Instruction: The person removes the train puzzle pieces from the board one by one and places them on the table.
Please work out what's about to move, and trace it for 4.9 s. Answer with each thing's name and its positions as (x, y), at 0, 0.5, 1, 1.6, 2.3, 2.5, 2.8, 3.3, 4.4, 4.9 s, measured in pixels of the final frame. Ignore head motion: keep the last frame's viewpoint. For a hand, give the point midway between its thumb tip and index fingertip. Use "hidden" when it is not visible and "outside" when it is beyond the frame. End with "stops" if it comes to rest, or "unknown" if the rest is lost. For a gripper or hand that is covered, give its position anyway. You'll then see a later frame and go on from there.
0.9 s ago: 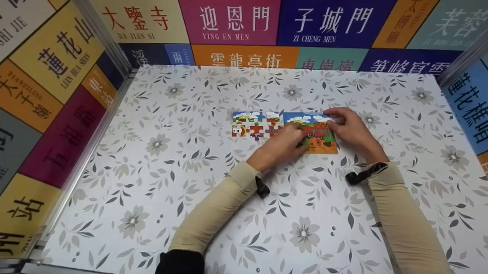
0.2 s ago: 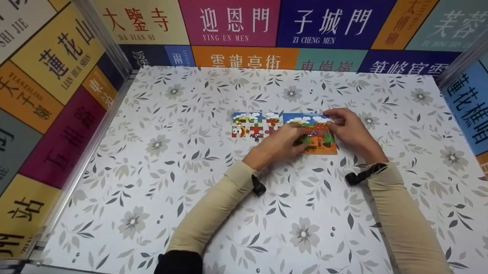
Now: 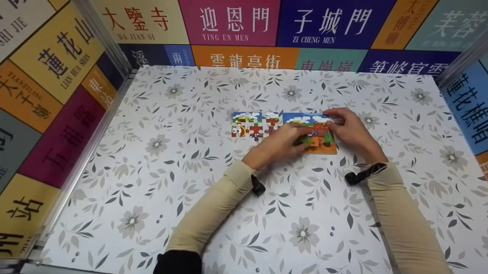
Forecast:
orange puzzle piece with train wheels: (311, 145) (304, 145) (288, 145) (271, 144) (257, 146) (257, 146) (257, 146) (258, 146) hidden hidden
left hand: (315, 136) (313, 144) (301, 142) (280, 139) (260, 141) (259, 143) (259, 146) (264, 145) (299, 139) (300, 142)

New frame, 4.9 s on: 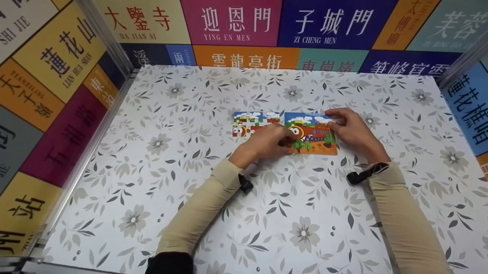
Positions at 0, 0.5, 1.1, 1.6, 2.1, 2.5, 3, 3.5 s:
orange corner puzzle piece with green tree: (294, 146) (295, 146) (294, 145) (290, 144) (274, 138) (254, 138) (245, 141) (242, 143)
left hand: (301, 142) (302, 140) (301, 137) (301, 137) (288, 129) (271, 129) (259, 130) (248, 137)

